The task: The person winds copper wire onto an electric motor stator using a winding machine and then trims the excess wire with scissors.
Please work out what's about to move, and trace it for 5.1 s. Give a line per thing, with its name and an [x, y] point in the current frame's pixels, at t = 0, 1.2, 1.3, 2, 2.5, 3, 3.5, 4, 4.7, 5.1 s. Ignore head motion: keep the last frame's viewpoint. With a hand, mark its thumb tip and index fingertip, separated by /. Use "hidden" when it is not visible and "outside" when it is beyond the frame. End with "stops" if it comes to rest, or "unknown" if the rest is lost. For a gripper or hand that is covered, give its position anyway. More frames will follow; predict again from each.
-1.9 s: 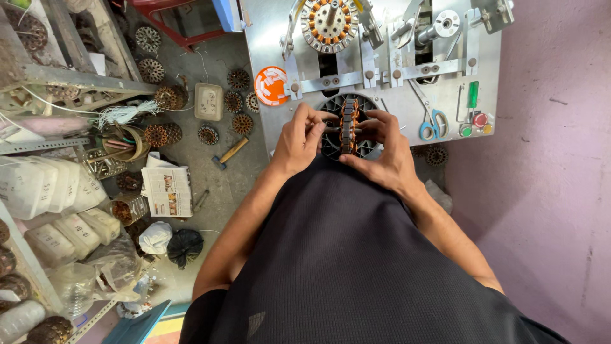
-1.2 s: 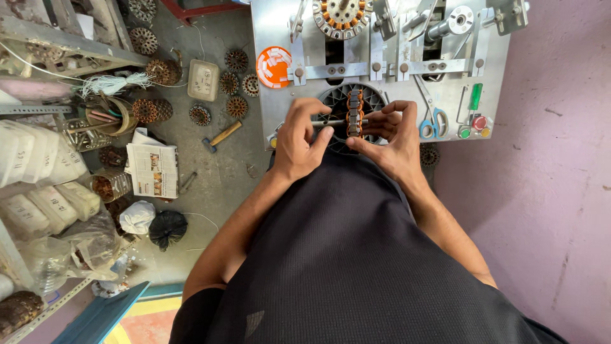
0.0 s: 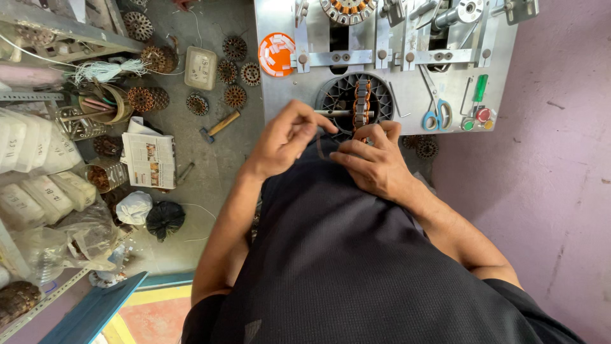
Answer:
copper-wound stator with steel shaft: [362, 109] [365, 116] [365, 116] [373, 115] [374, 107] [371, 110] [370, 111] [367, 115] stops
left hand: [313, 125]/[313, 126] [335, 118]/[333, 119] [343, 123]/[340, 122] [378, 117]/[376, 117] [378, 123]/[371, 119] [374, 120]/[371, 118] [374, 123]/[371, 119] stops
right hand: [344, 163]/[334, 154] [393, 119]/[397, 116] [399, 119]/[406, 115] [429, 110]/[437, 102] [429, 102]/[444, 91] [399, 132]/[398, 123] [392, 116]/[395, 110] [387, 129]/[389, 124] [387, 122]/[391, 115] [391, 117]/[396, 114]

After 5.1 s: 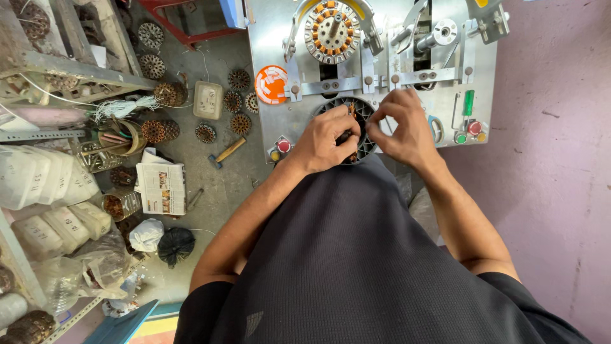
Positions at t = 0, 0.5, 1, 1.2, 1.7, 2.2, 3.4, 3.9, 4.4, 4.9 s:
blue-handled scissors: [429, 117] [429, 117] [429, 117] [429, 117] [429, 117] [429, 117] [429, 117] [425, 115] [423, 131] [429, 159]
left hand: [355, 139]/[352, 135] [356, 140]/[356, 134] [357, 140]/[355, 136] [356, 141]/[354, 137] [357, 140]/[356, 134] [363, 118]/[357, 112] [321, 129]/[323, 106] [322, 137]/[323, 132] [285, 121]/[287, 120] [357, 129]/[352, 124]
right hand: [374, 131]/[378, 128] [371, 144]/[374, 139] [372, 149]/[375, 143] [375, 133]/[379, 127] [369, 148]/[372, 142] [379, 144]/[381, 137] [392, 121]/[396, 117] [421, 130]/[435, 123] [424, 152]/[430, 146] [418, 196]/[407, 178]

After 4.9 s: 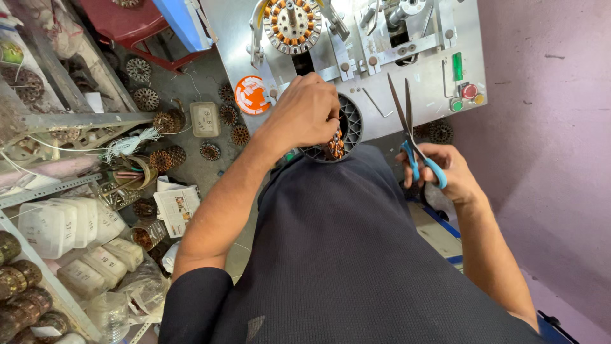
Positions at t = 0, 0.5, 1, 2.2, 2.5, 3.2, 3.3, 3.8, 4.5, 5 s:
copper-wound stator with steel shaft: [334, 135] [330, 131] [328, 133] [325, 134] [325, 133] [324, 130] [325, 130] [323, 129] [318, 122] [318, 122]
blue-handled scissors: [410, 140] [387, 178] [381, 177] [379, 178] [381, 173] [378, 167] [377, 167] [386, 161] [412, 100] [399, 97]
left hand: [335, 123]/[330, 118] [344, 115]/[331, 120] [344, 117]/[328, 120] [343, 116]/[329, 121] [343, 109]/[333, 115] [341, 103]/[328, 108] [341, 103]/[329, 107] [344, 95]/[334, 103] [339, 132]/[341, 140] [335, 139]/[330, 139]
right hand: [415, 178]/[403, 159] [403, 203]/[394, 203] [396, 202]/[394, 201] [394, 199]/[391, 197] [399, 196]/[392, 196] [392, 184]/[385, 186] [392, 185]/[385, 185] [394, 186]/[389, 180] [407, 105]/[413, 94] [370, 130]/[360, 125]

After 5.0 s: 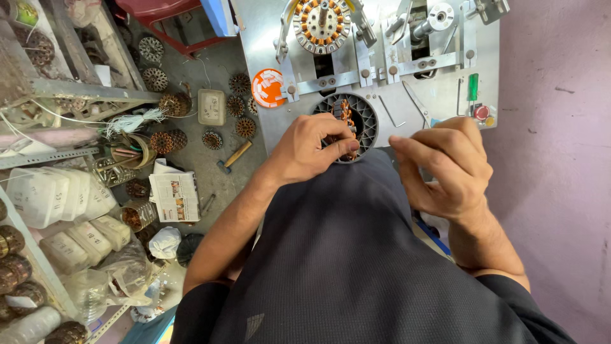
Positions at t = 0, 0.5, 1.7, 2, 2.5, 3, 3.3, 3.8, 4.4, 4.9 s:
left hand: [356, 146]/[351, 144] [360, 159]/[353, 153] [365, 142]/[366, 136] [358, 137]/[357, 131] [352, 137]/[357, 130] [344, 132]/[351, 126] [329, 114]/[327, 111] [353, 136]/[357, 133] stops
right hand: [396, 141]/[389, 135] [374, 147]/[374, 141] [385, 130]/[385, 126] [376, 138]/[381, 123] [366, 148]/[370, 130] [364, 135]/[369, 128] [379, 129]/[376, 133] [370, 134]/[372, 129] [375, 133]/[375, 128] [374, 129]/[376, 123]

